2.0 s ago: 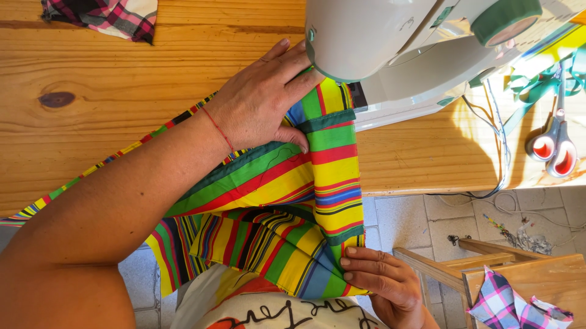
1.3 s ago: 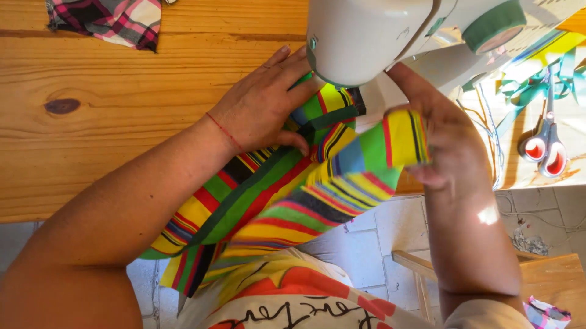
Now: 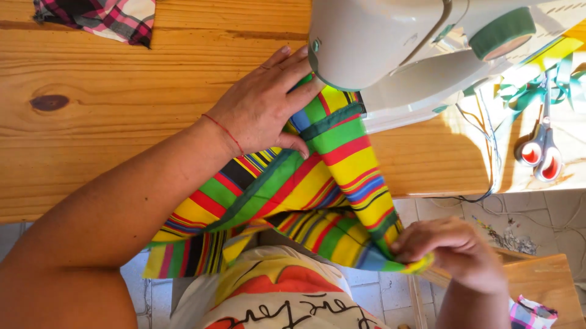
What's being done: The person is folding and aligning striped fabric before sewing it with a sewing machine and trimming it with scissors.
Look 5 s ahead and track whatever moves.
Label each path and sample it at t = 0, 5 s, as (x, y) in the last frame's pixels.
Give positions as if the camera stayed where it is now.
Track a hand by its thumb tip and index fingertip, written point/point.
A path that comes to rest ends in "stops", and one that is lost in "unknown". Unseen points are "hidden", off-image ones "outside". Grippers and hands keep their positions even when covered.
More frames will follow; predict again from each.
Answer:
right hand: (426, 256)/(409, 262) (351, 264)/(337, 264)

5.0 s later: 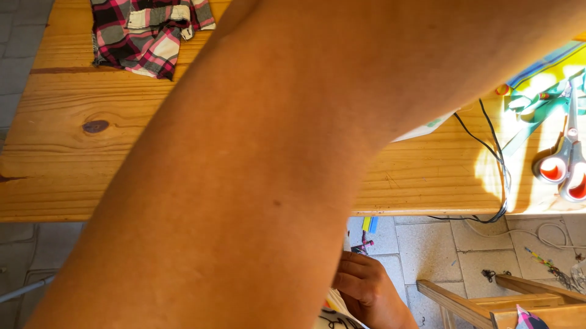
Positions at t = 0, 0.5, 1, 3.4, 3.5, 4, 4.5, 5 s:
multicolored striped fabric: hidden (277, 209) (264, 198) (209, 111) (203, 121) (147, 134) (172, 107) (135, 123)
right hand: (332, 282)/(321, 282) (338, 286)/(317, 278) (330, 285)/(312, 280) (304, 134)/(287, 135) (307, 134)/(288, 136) (311, 129)/(296, 135) (304, 138)/(293, 142) (302, 142)/(291, 144)

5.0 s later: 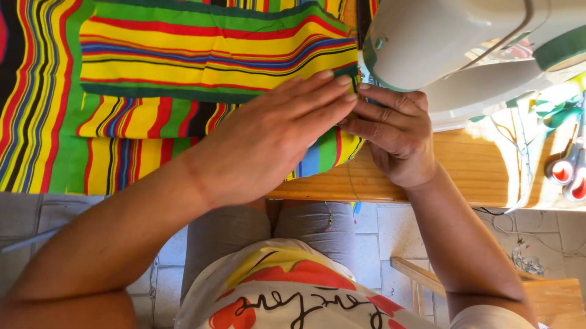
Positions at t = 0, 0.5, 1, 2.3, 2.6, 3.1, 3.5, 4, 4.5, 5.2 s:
multicolored striped fabric: (179, 82) (204, 78) (214, 74) (221, 69) (213, 66) (216, 58) (214, 57) (214, 57) (216, 63) (211, 68)
left hand: (306, 135)/(348, 103) (337, 136)/(362, 109) (335, 144)/(366, 103) (328, 141)/(377, 94) (326, 138)/(374, 92) (323, 141)/(372, 85) (323, 139)/(375, 74) (324, 145)/(380, 76) (331, 162)/(374, 91) (324, 160)/(374, 91)
right hand: (360, 124)/(345, 124) (377, 130)/(364, 123) (399, 119)/(380, 107) (394, 121)/(394, 95) (460, 65)/(439, 73) (442, 30)/(437, 51) (437, 40)/(443, 62) (432, 90)/(433, 96) (398, 123)/(386, 112) (397, 122)/(385, 110)

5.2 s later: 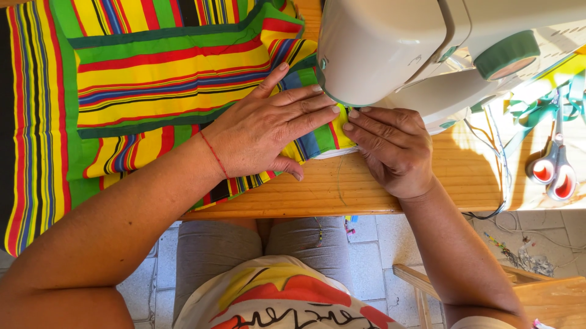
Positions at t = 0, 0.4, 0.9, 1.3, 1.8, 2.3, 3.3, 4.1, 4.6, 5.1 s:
multicolored striped fabric: (169, 101) (168, 101) (167, 100) (166, 100) (163, 98) (162, 99) (152, 85) (178, 104) (118, 137) (85, 121)
left hand: (297, 179)/(336, 109) (296, 178)/(334, 107) (296, 176)/(333, 106) (296, 174)/(331, 103) (297, 171)/(328, 100) (297, 168)/(329, 95) (319, 84)/(314, 73) (213, 74)/(211, 70) (195, 122)/(204, 110) (216, 143)/(223, 140)
right hand: (358, 139)/(346, 129) (354, 142)/(345, 126) (354, 142)/(347, 127) (349, 144)/(346, 127) (347, 148)/(347, 127) (357, 146)/(353, 124) (373, 119)/(370, 112) (559, 182)/(564, 183) (541, 175)/(577, 189) unknown

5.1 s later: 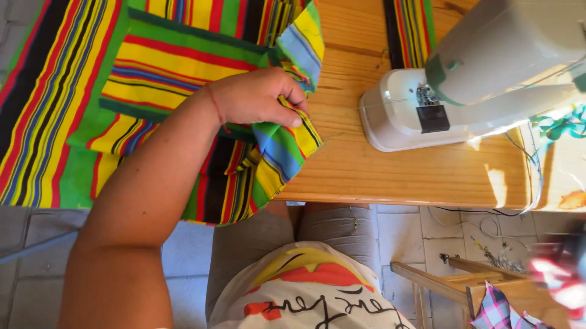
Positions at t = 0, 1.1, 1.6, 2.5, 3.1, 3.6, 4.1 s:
multicolored striped fabric: (165, 91) (162, 104) (168, 85) (256, 131) stops
scissors with gray and red handles: hidden (337, 187) (338, 182) (456, 210) (584, 194) (585, 170) outside
white and green sewing machine: (494, 73) (494, 73) (494, 73) (494, 73) (494, 73) (494, 73) (519, 75)
left hand: (300, 124)/(304, 122) (304, 138)/(310, 126) (331, 119)/(325, 119) (400, 4)/(394, 16) outside (380, 48)/(373, 55) (301, 17)/(353, 4)

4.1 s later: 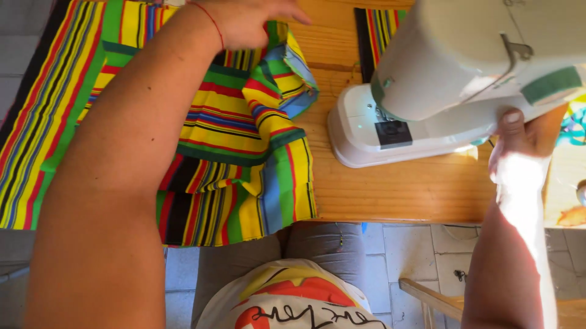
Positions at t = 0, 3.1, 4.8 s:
multicolored striped fabric: (192, 123) (132, 155) (120, 156)
scissors with gray and red handles: (581, 192) (400, 227) (493, 153)
white and green sewing machine: (472, 82) (376, 101) (376, 101)
left hand: (259, 37)/(310, 20) (252, 73)/(249, 75) (253, 86)/(253, 87)
right hand: (512, 111)/(556, 74) (415, 267)/(411, 258) (471, 126)/(481, 126)

